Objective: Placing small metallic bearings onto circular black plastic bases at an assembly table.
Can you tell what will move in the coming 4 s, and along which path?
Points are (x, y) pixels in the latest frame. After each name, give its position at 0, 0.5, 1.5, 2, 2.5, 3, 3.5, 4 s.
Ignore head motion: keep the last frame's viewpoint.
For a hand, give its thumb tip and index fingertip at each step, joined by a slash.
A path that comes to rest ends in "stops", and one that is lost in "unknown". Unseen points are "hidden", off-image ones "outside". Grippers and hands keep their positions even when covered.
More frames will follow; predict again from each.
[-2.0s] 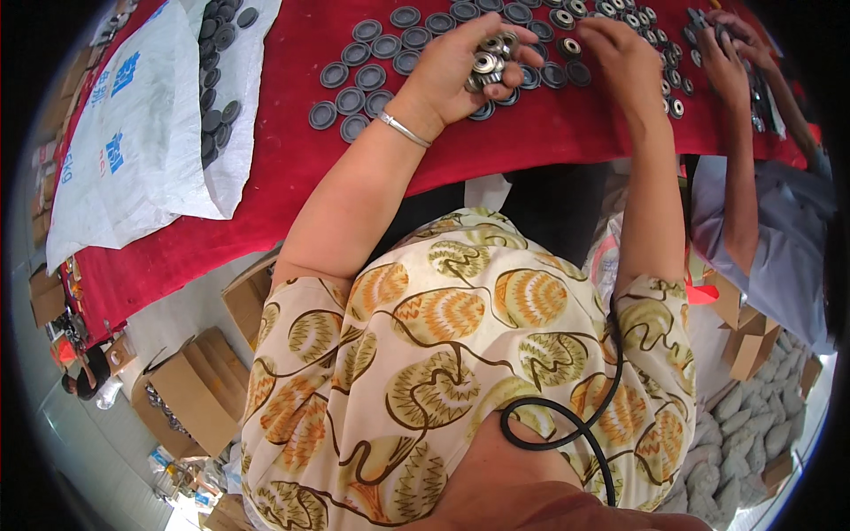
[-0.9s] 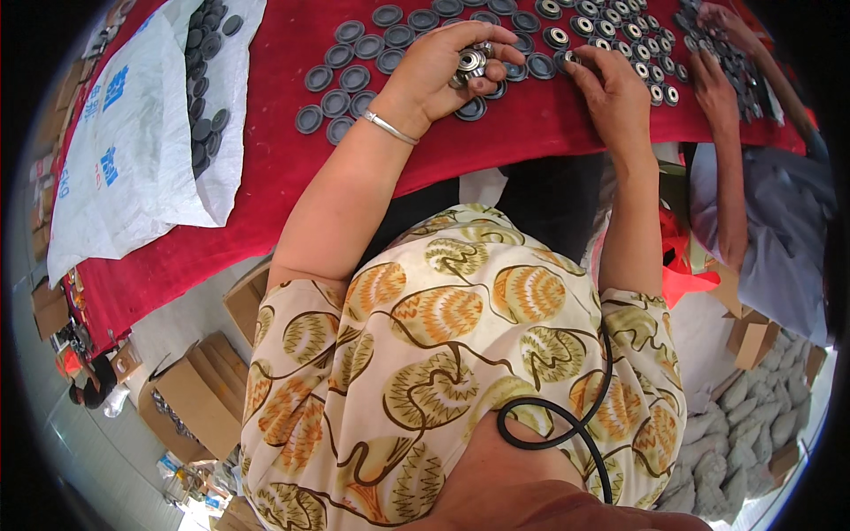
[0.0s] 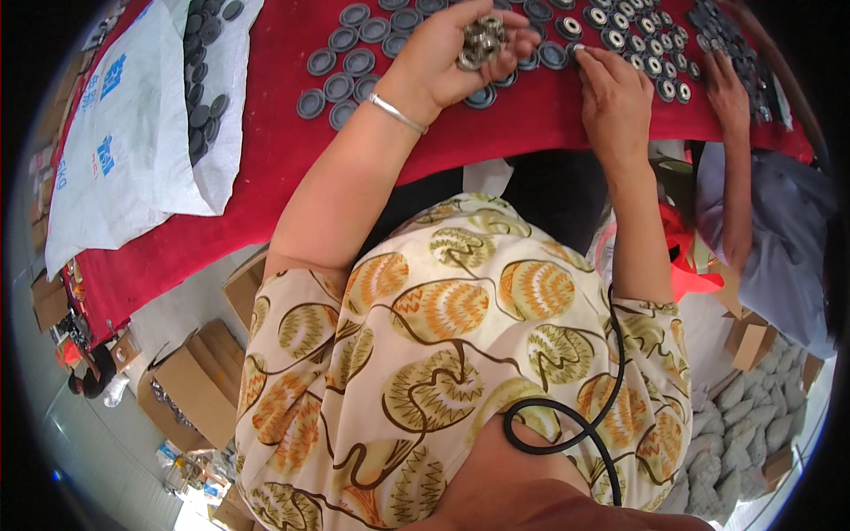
first handful of metal bearings: (482, 41) (492, 38) (493, 42) (461, 17) (463, 19) (480, 27) (478, 18) (458, 11)
small metal bearing: hidden (521, 41) (581, 46) (555, 55) (552, 54) hidden hidden hidden
small metal bearing: hidden hidden hidden hidden hidden (516, 42) (514, 28) (543, 25)
left hand: (474, 2)/(516, 23) outside/(542, 9) outside/(534, 18) outside outside outside outside outside
right hand: (581, 75)/(575, 50) (541, 36)/(532, 5) (583, 43)/(589, 27) (560, 58)/(565, 39) (554, 56)/(559, 38) (514, 51)/(509, 24) (517, 34)/(518, 17) (550, 29)/(549, 11)

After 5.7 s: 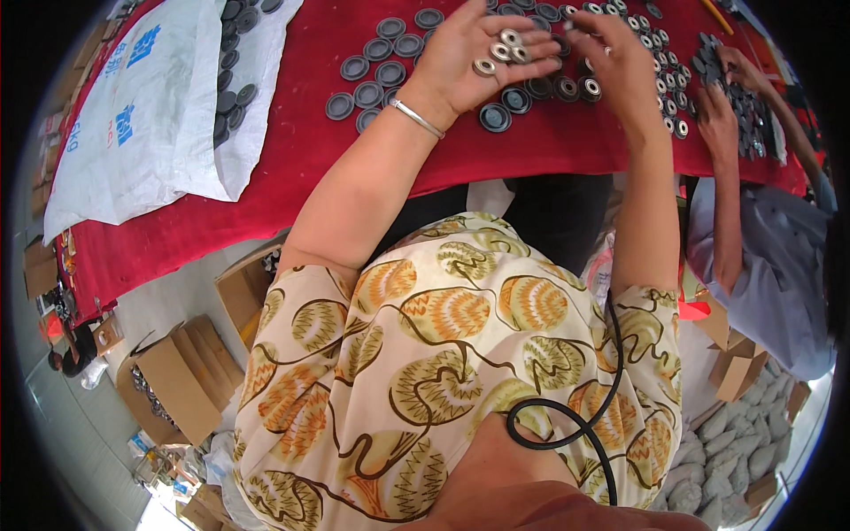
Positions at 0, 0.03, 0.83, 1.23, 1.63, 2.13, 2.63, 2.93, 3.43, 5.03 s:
first handful of metal bearings: (503, 52) (496, 47) (483, 42) (481, 40) (481, 39) (489, 41) (487, 47) (463, 34) (471, 38) (485, 48)
small metal bearing: (568, 25) (575, 29) (558, 45) stops
small metal bearing: hidden hidden hidden hidden hidden hidden (511, 45) (571, 9) (540, 21) (543, 27)
left hand: outside/(534, 19) outside/(525, 16) outside/(503, 8) outside/(500, 5) outside/(500, 4) outside/(508, 8) outside/(515, 11) outside outside/(487, 1) outside/(515, 7)
right hand: (571, 39)/(569, 19) (577, 35)/(575, 17) (567, 47)/(562, 31) (596, 36)/(593, 13) (566, 34)/(580, 9) (584, 15)/(590, 1) (511, 55)/(508, 30) (576, 20)/(577, 13) (546, 27)/(543, 16) (597, 81)/(581, 55)

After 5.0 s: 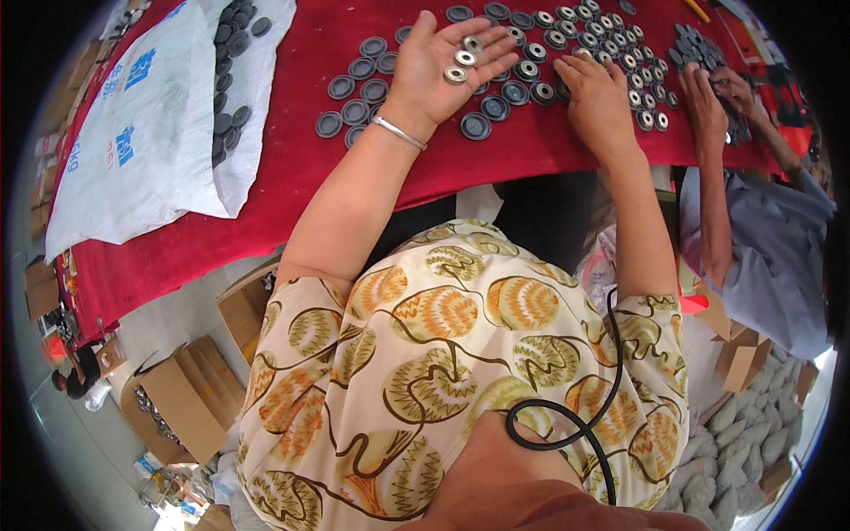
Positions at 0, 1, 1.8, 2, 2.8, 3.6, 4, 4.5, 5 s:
first handful of metal bearings: (464, 60) (473, 77) (456, 69) (458, 70) (458, 77) (454, 80) (447, 75) (447, 70) hidden
small metal bearing: hidden (490, 45) (525, 19) (525, 20) (517, 17) stops
small metal bearing: hidden hidden hidden hidden (461, 58) (500, 10) (494, 13) stops
left hand: (422, 8)/(489, 18) (439, 15)/(508, 28) (418, 15)/(473, 20) (420, 16)/(474, 22) (426, 14)/(487, 23) (417, 18)/(473, 25) (404, 17)/(457, 19) (401, 12)/(458, 14) (391, 14)/(445, 13)
right hand: (575, 83)/(557, 59) (504, 54)/(498, 36) (529, 19)/(530, 7) (531, 23)/(536, 15) (472, 69)/(463, 51) (509, 16)/(509, 4) (509, 22)/(502, 12) (469, 60)/(455, 39) (463, 61)/(457, 48)

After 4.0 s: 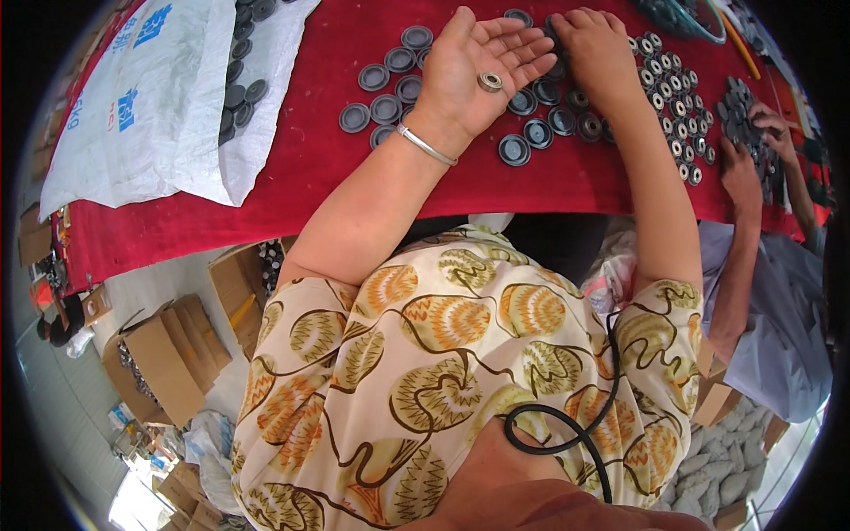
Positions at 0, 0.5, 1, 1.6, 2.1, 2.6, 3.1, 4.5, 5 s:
second handful of metal bearings: hidden hidden hidden hidden hidden hidden hidden outside (430, 1)
left hand: (456, 9)/(514, 24) (453, 3)/(515, 17) (442, 2)/(501, 14) (432, 1)/(487, 11) (434, 0)/(490, 12) outside/(483, 5) outside outside outside
right hand: (564, 36)/(559, 24) (518, 71)/(508, 45) (511, 70)/(507, 54) (548, 40)/(548, 24) (550, 39)/(551, 25) (578, 48)/(563, 21) (624, 77)/(627, 56) (590, 135)/(596, 121) (605, 123)/(607, 110)

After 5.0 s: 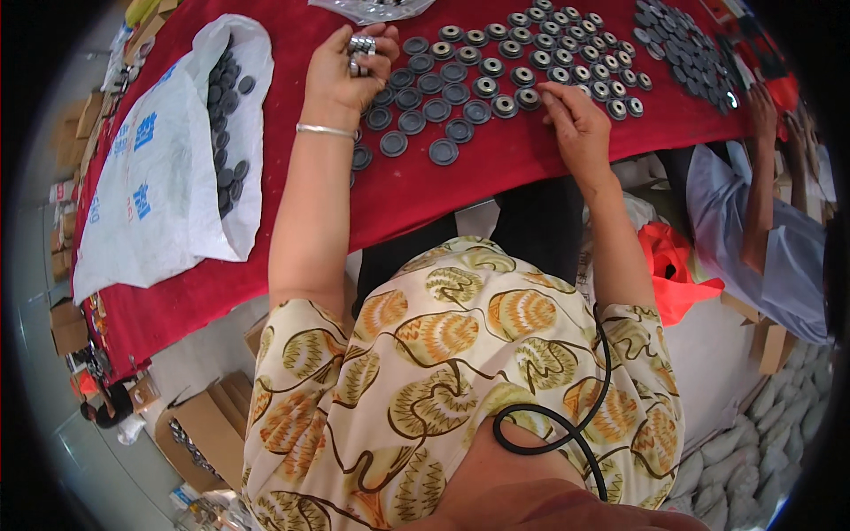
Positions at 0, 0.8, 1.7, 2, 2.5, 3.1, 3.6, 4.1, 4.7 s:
second handful of metal bearings: (360, 53) (416, 116) (365, 88) (376, 86) (379, 86) (402, 93) (403, 94) (394, 89) (391, 86)
small metal bearing: hidden (422, 83) (436, 36) (439, 37) (436, 40) stops
small metal bearing: hidden hidden hidden hidden hidden (415, 62) (470, 15) (455, 53) (447, 57)
left hand: (348, 25)/(378, 25) (416, 85)/(446, 68) (345, 64)/(372, 57) (350, 64)/(383, 57) (355, 62)/(383, 56) (401, 61)/(416, 60) (401, 60)/(417, 54) (385, 60)/(399, 52) (375, 60)/(397, 54)
right hand: (540, 97)/(537, 85) (433, 86)/(412, 72) (436, 40)/(446, 35) (435, 40)/(446, 34) (449, 51)/(447, 42) (434, 62)/(419, 47) (476, 25)/(475, 11) (462, 54)/(449, 38) (458, 54)/(443, 39)

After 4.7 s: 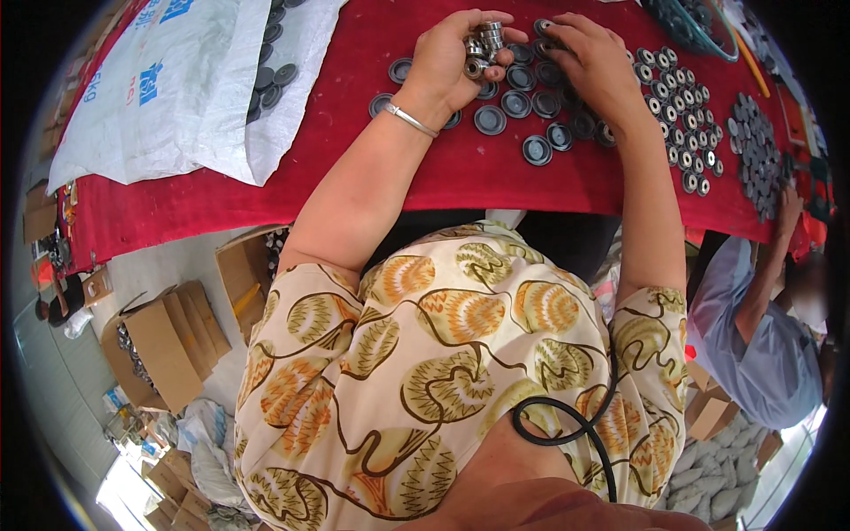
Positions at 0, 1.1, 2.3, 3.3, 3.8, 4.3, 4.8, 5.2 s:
second handful of metal bearings: (482, 48) (496, 61) (512, 89) (493, 56) (494, 55) (508, 82) (521, 103) (497, 62)
small metal bearing: hidden hidden hidden hidden hidden (537, 60) (566, 79) (571, 88)
left hand: (479, 15)/(503, 19) (515, 33)/(538, 39) (534, 65)/(546, 88) (499, 24)/(521, 36) (501, 23)/(525, 34) (535, 60)/(557, 58) (554, 73)/(572, 73) (506, 18)/(531, 34)
right hand: (559, 48)/(551, 27) (602, 72)/(607, 56) (552, 84)/(548, 60) (549, 73)/(555, 54) (563, 89)/(550, 66) (560, 79)/(553, 53) (574, 94)/(577, 73) (572, 94)/(580, 78)

